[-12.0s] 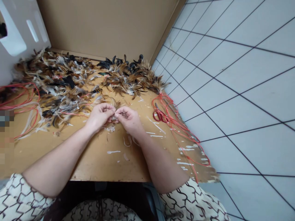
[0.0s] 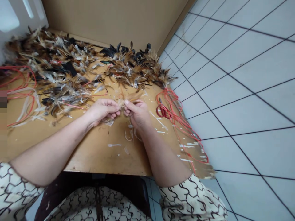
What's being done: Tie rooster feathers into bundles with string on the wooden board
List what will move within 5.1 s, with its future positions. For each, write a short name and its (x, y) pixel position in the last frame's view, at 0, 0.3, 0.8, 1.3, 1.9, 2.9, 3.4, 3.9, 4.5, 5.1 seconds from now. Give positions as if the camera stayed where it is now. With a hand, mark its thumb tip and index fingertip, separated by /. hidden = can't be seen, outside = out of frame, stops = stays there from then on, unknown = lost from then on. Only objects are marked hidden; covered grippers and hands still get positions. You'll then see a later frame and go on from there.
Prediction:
golden-brown feather bundle: (128, 101) (124, 94) (128, 98) (126, 96) (125, 96) (123, 97) (122, 94) (118, 95) (121, 96) (120, 98)
left hand: (122, 109)/(119, 109) (118, 102)/(118, 103) (122, 105)/(119, 106) (121, 107)/(118, 107) (119, 107)/(118, 106) (121, 109)/(116, 107) (123, 108)/(116, 108) (120, 110)/(117, 111) (122, 108)/(117, 109) (121, 106)/(116, 107)
right hand: (122, 99)/(127, 104) (122, 104)/(125, 99) (120, 101)/(125, 107) (119, 102)/(126, 107) (118, 103)/(125, 108) (117, 103)/(121, 107) stops

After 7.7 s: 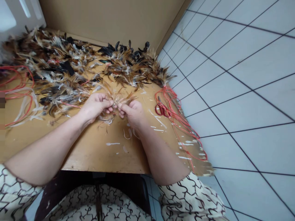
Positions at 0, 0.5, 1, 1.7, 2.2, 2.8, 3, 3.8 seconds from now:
golden-brown feather bundle: (117, 98) (118, 98) (120, 99) (122, 101) (122, 100) (124, 102) (127, 100) (124, 94)
left hand: (117, 103)/(114, 104) (118, 104)/(115, 105) (116, 104)/(113, 105) (118, 106)/(116, 109) (118, 103)/(114, 105) (119, 107)/(116, 106) (119, 105)/(120, 107) (119, 104)/(118, 108)
right hand: (117, 104)/(120, 110) (116, 105)/(118, 110) (112, 104)/(114, 109) (113, 103)/(117, 109) (113, 109)/(118, 104) (114, 102)/(117, 107) (116, 100)/(120, 105) (115, 99)/(118, 105)

